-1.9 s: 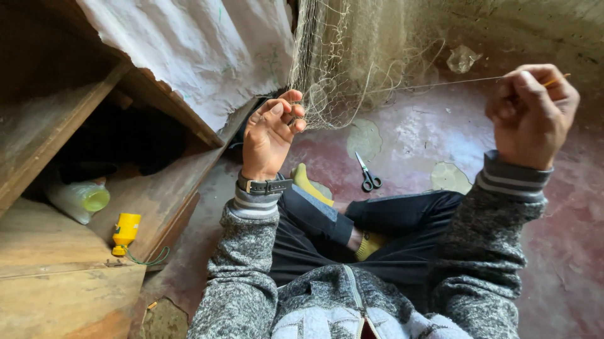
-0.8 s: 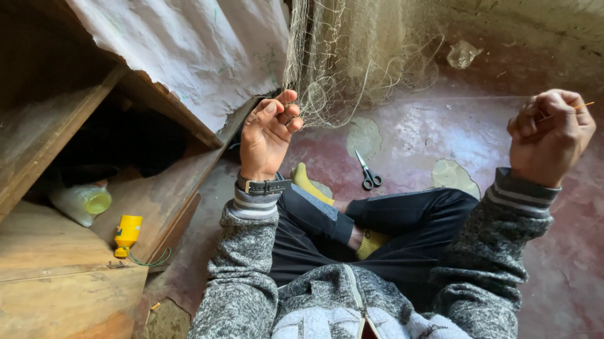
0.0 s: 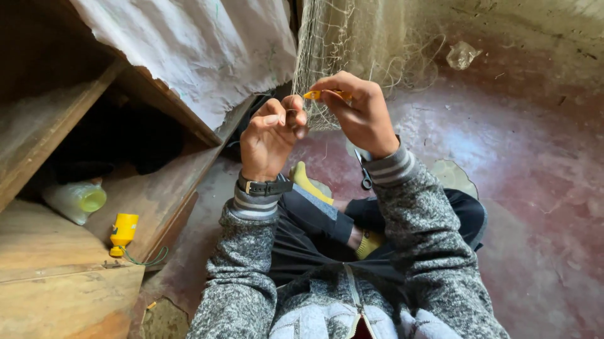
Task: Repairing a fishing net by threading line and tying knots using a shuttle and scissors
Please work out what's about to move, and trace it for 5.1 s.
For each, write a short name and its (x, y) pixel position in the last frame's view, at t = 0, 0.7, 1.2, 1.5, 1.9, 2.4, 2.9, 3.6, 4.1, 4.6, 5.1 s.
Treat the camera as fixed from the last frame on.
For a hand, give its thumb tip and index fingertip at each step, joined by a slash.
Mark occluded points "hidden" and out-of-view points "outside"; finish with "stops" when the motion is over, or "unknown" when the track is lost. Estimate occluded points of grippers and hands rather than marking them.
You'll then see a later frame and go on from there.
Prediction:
orange netting shuttle: (326, 95) (314, 103) (315, 104) (279, 152) (280, 317) (329, 181) (330, 124) (351, 123) (470, 178) (421, 177) (461, 137)
pale mesh fishing net: (355, 47) (357, 46) (364, 46) (359, 51) (357, 53) (362, 57) (367, 54) (373, 50) (361, 52) (358, 56) (363, 59)
left hand: (275, 119)/(280, 125) (275, 122)/(278, 127) (288, 124)/(290, 126) (293, 121)/(294, 124) (299, 121)/(298, 127) (306, 125)/(307, 125) (314, 130)/(316, 132) (325, 134)/(325, 136) (310, 117)/(312, 120) (306, 111)/(304, 111) (305, 108)/(307, 109)
right hand: (321, 93)/(311, 88) (321, 104)/(321, 90) (307, 111)/(301, 95) (282, 187)/(272, 167) (292, 308)/(270, 319) (349, 187)/(327, 183) (340, 128)/(332, 120) (352, 124)/(352, 108) (454, 183)/(453, 185) (400, 171)/(392, 170) (431, 144)/(423, 152)

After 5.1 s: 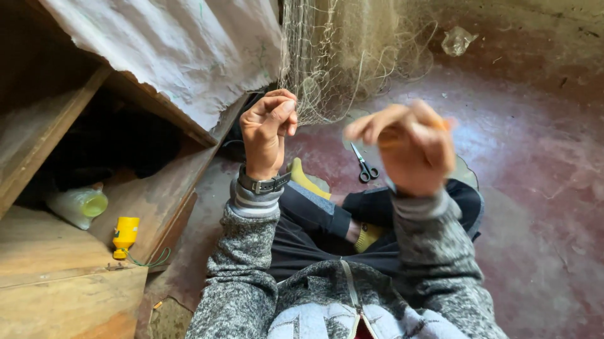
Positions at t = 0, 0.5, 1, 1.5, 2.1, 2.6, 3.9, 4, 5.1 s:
orange netting shuttle: (442, 125) (329, 113) (342, 103) (345, 100) (342, 105) (347, 112) (368, 89) (357, 109) (307, 106)
left hand: (290, 103)/(292, 104) (289, 108)/(289, 109) (282, 105)/(278, 93) (281, 105)/(279, 95) (285, 104)/(277, 97) (284, 103)/(276, 96) (266, 105)/(267, 90) (265, 106)/(268, 94) (266, 103)/(273, 108)
right hand: (412, 133)/(405, 142) (296, 109)/(294, 106) (307, 103)/(305, 102) (313, 98)/(309, 99) (308, 105)/(306, 101) (337, 107)/(337, 108) (350, 81)/(336, 77) (367, 90)/(329, 96) (316, 107)/(311, 111)

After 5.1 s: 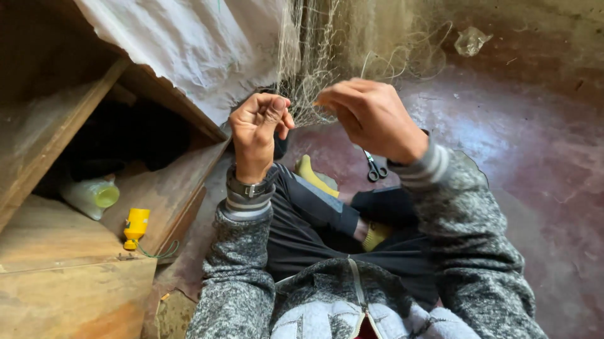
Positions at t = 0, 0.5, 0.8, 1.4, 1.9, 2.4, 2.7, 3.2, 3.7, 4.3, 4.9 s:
orange netting shuttle: (322, 103) (309, 97) (313, 98) (308, 99) (346, 121) (391, 106) (414, 98) (444, 47) (440, 19) outside (434, 57)
left hand: (281, 99)/(287, 104) (278, 94)/(286, 98) (278, 96)/(286, 100) (282, 96)/(290, 100) (277, 97)/(283, 98) (275, 97)/(283, 85) (277, 99)/(285, 87) (278, 99)/(284, 90) (286, 100)/(291, 100) (288, 101)/(291, 105) (273, 99)/(273, 95)
right hand: (332, 104)/(326, 108) (308, 98)/(301, 94) (307, 99)/(299, 97) (302, 100)/(299, 92) (357, 122)/(336, 119) (358, 114)/(349, 105) (381, 113)/(376, 121) (425, 17)/(410, 31) outside/(438, 3) outside (416, 73)/(426, 57)

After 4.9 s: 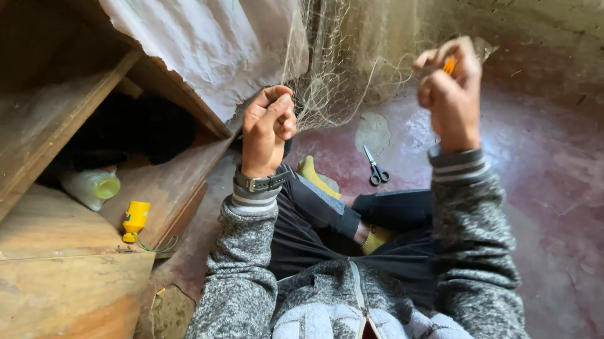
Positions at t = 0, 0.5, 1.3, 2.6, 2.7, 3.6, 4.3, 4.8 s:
orange netting shuttle: (449, 66) (393, 127) (363, 136) (350, 97) (354, 109) (334, 111) (311, 92) hidden
left hand: (287, 98)/(288, 95) (281, 103)/(282, 93) (286, 104)/(286, 99) (289, 109)/(292, 105) (293, 111)/(295, 106) (290, 116)/(293, 110) (291, 117)/(291, 115) (280, 102)/(268, 86)
right hand: (429, 80)/(441, 65) (382, 129)/(380, 118) (353, 141)/(353, 125) (344, 104)/(339, 96) (339, 98)/(340, 80) (325, 109)/(326, 85) (319, 98)/(331, 55) (266, 181)/(264, 179)

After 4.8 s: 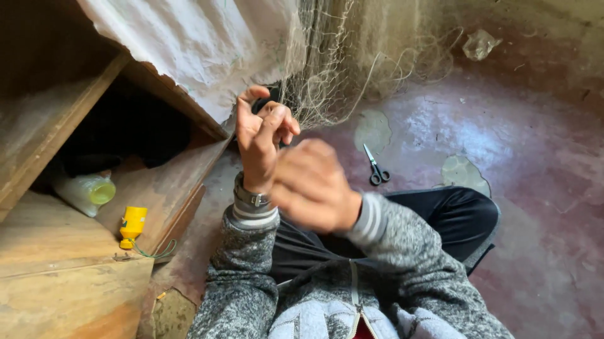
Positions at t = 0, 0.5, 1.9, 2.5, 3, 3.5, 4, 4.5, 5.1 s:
orange netting shuttle: hidden hidden (360, 114) (385, 121) (363, 98) (440, 111) (418, 126) (403, 134) (381, 153)
pale mesh fishing net: (357, 53) (360, 57) (355, 55) (362, 50) (363, 49) (366, 52) (381, 47) stops
left hand: (279, 108)/(266, 91) (308, 125)/(310, 142) (275, 114)/(281, 131) (291, 93)/(297, 93) (290, 94)/(295, 92) (282, 77)/(286, 74) (339, 108)/(343, 100) (353, 120)/(357, 121) (357, 143)/(362, 148)
right hand: (267, 201)/(265, 197) (217, 316)/(200, 319) (357, 121)/(352, 112) (369, 116)/(365, 108) (341, 96)/(337, 91) (417, 109)/(410, 106) (390, 129)/(385, 129) (386, 137)/(373, 123) (392, 158)/(376, 135)

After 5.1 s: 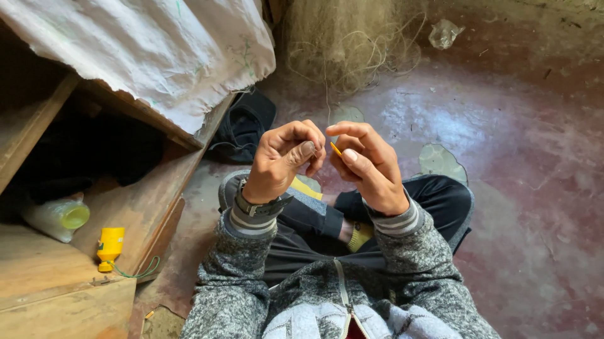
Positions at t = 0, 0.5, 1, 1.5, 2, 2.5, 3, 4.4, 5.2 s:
orange netting shuttle: (337, 151) (358, 146) (358, 137) (358, 110) (343, 71) (354, 58) (364, 47) (353, 66) (355, 68)
left hand: (313, 142)/(318, 147) (309, 144)/(314, 147) (303, 134)/(308, 138) (335, 131)/(335, 129) (290, 55)/(296, 59) (312, 54)/(312, 57) (336, 70)/(334, 74) (327, 67)/(330, 70) (333, 67)/(326, 53)
right hand: (348, 154)/(331, 133) (358, 160)/(343, 136) (341, 146)/(341, 150) (342, 117)/(337, 121) (332, 76)/(329, 81) (345, 62)/(342, 66) (355, 51)/(352, 54) (344, 71)/(339, 74) (342, 71)/(339, 74)

